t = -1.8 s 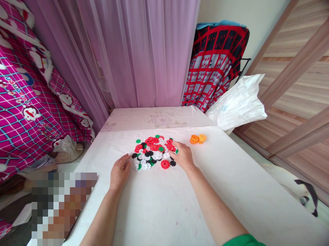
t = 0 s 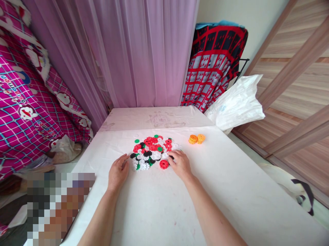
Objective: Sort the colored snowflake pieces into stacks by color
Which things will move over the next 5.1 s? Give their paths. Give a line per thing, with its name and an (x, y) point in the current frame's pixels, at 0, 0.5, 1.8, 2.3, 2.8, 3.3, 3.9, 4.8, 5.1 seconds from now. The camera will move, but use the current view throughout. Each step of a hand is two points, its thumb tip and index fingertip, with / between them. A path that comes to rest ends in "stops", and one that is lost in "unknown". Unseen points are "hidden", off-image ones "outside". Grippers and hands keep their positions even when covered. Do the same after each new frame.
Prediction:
red snowflake piece: hidden (169, 150) (169, 152) (168, 152) (168, 153) (168, 154) (168, 153) (166, 162) (165, 162)
right hand: (169, 157)/(166, 155) (172, 155)/(170, 156) (169, 154)/(169, 150) (168, 154)/(170, 151) (168, 153)/(170, 151) (167, 155)/(170, 152) (169, 155)/(170, 152) (167, 165)/(167, 161) (167, 166)/(167, 162)

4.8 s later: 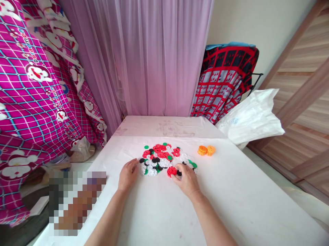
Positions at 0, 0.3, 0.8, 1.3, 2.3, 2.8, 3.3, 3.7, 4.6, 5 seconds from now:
right hand: (175, 174)/(175, 170) (175, 175)/(174, 171) (173, 175)/(172, 170) (176, 172)/(174, 170) (174, 175)/(172, 169) (175, 173)/(172, 169) (175, 173)/(172, 170) (176, 172)/(173, 169) (179, 171)/(175, 169) (180, 157)/(177, 154)

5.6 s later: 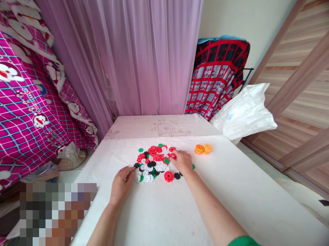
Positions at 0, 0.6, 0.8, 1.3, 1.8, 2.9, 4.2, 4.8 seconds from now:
red snowflake piece: (172, 156) (169, 173) (169, 174) hidden hidden hidden hidden hidden
red snowflake piece: (172, 149) (172, 149) (172, 149) (172, 149) (173, 149) (169, 174) hidden hidden
right hand: (172, 157)/(173, 154) (172, 178)/(170, 171) (172, 178)/(170, 171) (176, 157)/(173, 153) (173, 150)/(172, 146) (174, 177)/(174, 177) (177, 164)/(175, 161) (174, 168)/(171, 159)

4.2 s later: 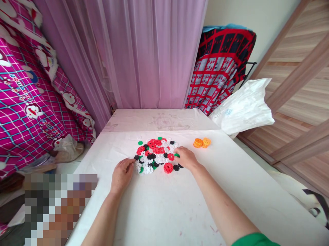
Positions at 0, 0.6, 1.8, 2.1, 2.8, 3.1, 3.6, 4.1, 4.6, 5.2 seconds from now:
red snowflake piece: hidden hidden hidden (165, 149) (167, 148) (168, 147) (171, 152) (170, 151) (171, 163) (169, 166)
right hand: (176, 157)/(174, 154) (172, 160)/(170, 152) (166, 151)/(161, 148) (171, 152)/(165, 149) (165, 151)/(165, 147) (166, 150)/(166, 146) (174, 155)/(172, 153) (171, 154)/(168, 149) (173, 166)/(170, 156) (174, 171)/(170, 162)

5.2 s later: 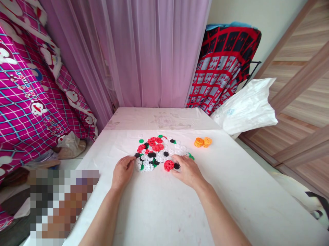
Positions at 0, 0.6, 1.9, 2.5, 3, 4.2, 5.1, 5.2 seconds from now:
red snowflake piece: hidden (159, 147) (169, 162) (169, 163) hidden hidden hidden hidden
red snowflake piece: hidden hidden hidden (157, 148) (158, 148) (169, 162) hidden hidden
right hand: (174, 169)/(171, 160) (164, 153)/(162, 150) (171, 167)/(165, 159) (170, 163)/(166, 156) (158, 151)/(154, 147) (171, 166)/(165, 155) (161, 150)/(160, 145) (162, 149)/(160, 144)

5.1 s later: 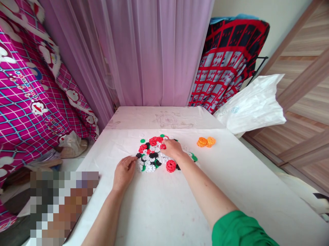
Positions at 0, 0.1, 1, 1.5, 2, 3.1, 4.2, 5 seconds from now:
stack of red snowflake pieces: (171, 165) (171, 165) (171, 165) (171, 165) (171, 165) (169, 165) (171, 165) (205, 156)
red snowflake piece: (163, 146) (163, 146) (171, 163) hidden hidden hidden hidden hidden
left hand: (134, 162)/(137, 159) (133, 162)/(137, 159) (134, 162)/(137, 159) (133, 161)/(137, 159) (135, 163)/(139, 160) (139, 171)/(140, 162) stops
right hand: (163, 150)/(162, 145) (163, 149)/(162, 144) (173, 166)/(168, 159) (184, 173)/(180, 168) (181, 173)/(178, 173) (171, 171)/(173, 162) (171, 169)/(174, 157) (200, 158)/(207, 150)

